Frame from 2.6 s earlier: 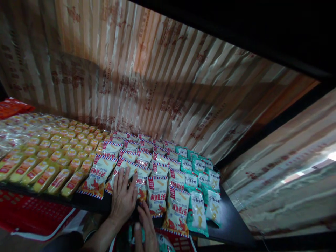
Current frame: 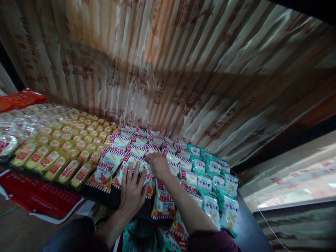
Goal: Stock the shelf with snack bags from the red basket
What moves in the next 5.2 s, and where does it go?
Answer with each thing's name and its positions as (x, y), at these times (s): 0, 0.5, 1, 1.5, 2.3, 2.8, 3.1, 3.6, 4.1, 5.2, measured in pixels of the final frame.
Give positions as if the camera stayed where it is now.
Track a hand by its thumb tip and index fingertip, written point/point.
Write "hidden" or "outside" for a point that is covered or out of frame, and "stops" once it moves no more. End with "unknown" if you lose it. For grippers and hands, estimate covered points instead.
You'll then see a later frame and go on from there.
left hand: (148, 183)/(147, 172) (147, 182)/(146, 172) (151, 185)/(152, 173) (151, 184)/(152, 172) (147, 182)/(148, 169) (147, 180)/(146, 167) (147, 179)/(146, 165) (145, 180)/(144, 166) (123, 178)/(123, 163) (126, 177)/(124, 163)
right hand: (147, 158)/(147, 161) (147, 157)/(148, 160) (155, 150)/(152, 147) (154, 147)/(153, 147) (144, 148)/(140, 149) (140, 146)/(138, 148) (140, 146)/(138, 148) (144, 146)/(141, 146) (129, 188)/(126, 175) (156, 216)/(158, 197)

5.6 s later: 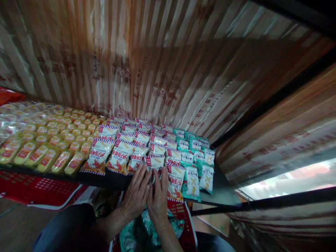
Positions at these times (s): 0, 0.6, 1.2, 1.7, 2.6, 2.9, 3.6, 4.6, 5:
left hand: (147, 185)/(151, 171) (146, 184)/(149, 170) (146, 183)/(148, 168) (144, 181)/(149, 168) (147, 180)/(150, 166) (149, 181)/(152, 166) (148, 178)/(148, 163) (140, 159)/(145, 151) (144, 153)/(149, 147)
right hand: (152, 184)/(156, 170) (151, 184)/(154, 170) (152, 181)/(155, 168) (149, 182)/(154, 169) (152, 178)/(159, 165) (152, 177)/(158, 164) (150, 174)/(158, 162) (147, 172)/(156, 161) (145, 170)/(151, 159)

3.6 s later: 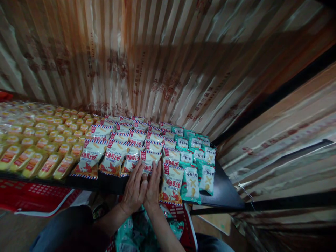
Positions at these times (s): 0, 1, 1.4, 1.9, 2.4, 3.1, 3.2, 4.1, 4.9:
left hand: (144, 181)/(144, 165) (135, 161)/(140, 151) (140, 154)/(145, 147) (136, 151)/(141, 149) (135, 151)/(140, 149) (140, 154)/(144, 149) (143, 158)/(147, 152) (150, 172)/(153, 160) (151, 172)/(157, 163)
right hand: (147, 176)/(155, 163) (144, 175)/(153, 163) (141, 172)/(147, 160) (144, 170)/(149, 159) (144, 168)/(150, 157) (144, 168)/(148, 156) (144, 168)/(149, 156) (161, 186)/(170, 175) (162, 190)/(176, 180)

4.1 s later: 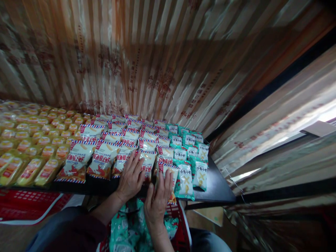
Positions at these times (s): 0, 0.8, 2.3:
white and orange snack bag with striped edges: (166, 181) (165, 178) (164, 169)
right hand: (153, 185)/(162, 174) (155, 189)/(169, 179) (158, 178)/(167, 166)

